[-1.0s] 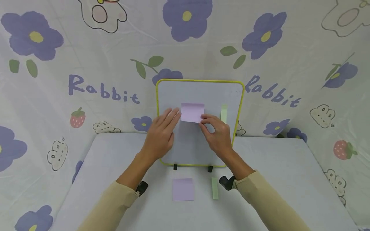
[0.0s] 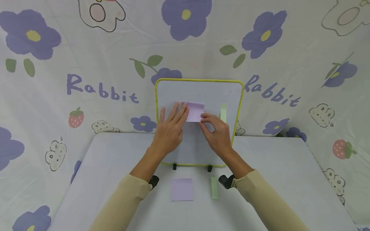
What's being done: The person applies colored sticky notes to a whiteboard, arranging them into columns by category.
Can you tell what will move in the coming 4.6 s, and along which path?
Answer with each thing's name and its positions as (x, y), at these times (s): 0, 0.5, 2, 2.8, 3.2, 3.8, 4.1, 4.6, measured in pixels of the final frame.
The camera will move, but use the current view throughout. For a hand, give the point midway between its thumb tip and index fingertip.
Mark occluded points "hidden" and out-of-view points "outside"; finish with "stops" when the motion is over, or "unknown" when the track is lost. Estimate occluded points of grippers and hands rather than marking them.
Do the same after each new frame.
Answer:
left hand: (187, 117) (188, 116) (188, 116) (188, 119) (187, 123) (183, 131) (178, 142) (177, 172)
right hand: (202, 121) (200, 121) (205, 116) (198, 119) (198, 124) (201, 135) (201, 149) (194, 178)

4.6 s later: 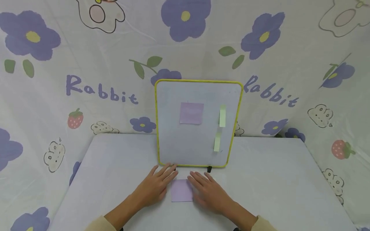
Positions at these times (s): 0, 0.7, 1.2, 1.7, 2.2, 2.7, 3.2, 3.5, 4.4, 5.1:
left hand: (177, 173) (175, 186) (175, 186) unknown
right hand: (194, 179) (193, 192) (194, 192) (194, 192) (193, 192) (192, 189) (193, 186) (194, 187) (194, 187) (195, 180)

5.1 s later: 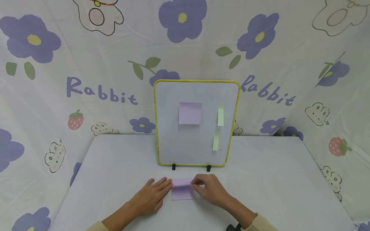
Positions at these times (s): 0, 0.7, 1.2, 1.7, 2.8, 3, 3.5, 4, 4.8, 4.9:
purple square sticky note: (182, 183) (182, 158) (187, 141) stops
left hand: (174, 184) (173, 183) (173, 183) (173, 183) (174, 171) (173, 150) (180, 140) stops
right hand: (194, 179) (195, 160) (198, 147) (197, 146) (197, 146) (197, 146) (197, 146) (198, 147) (191, 140) (191, 140)

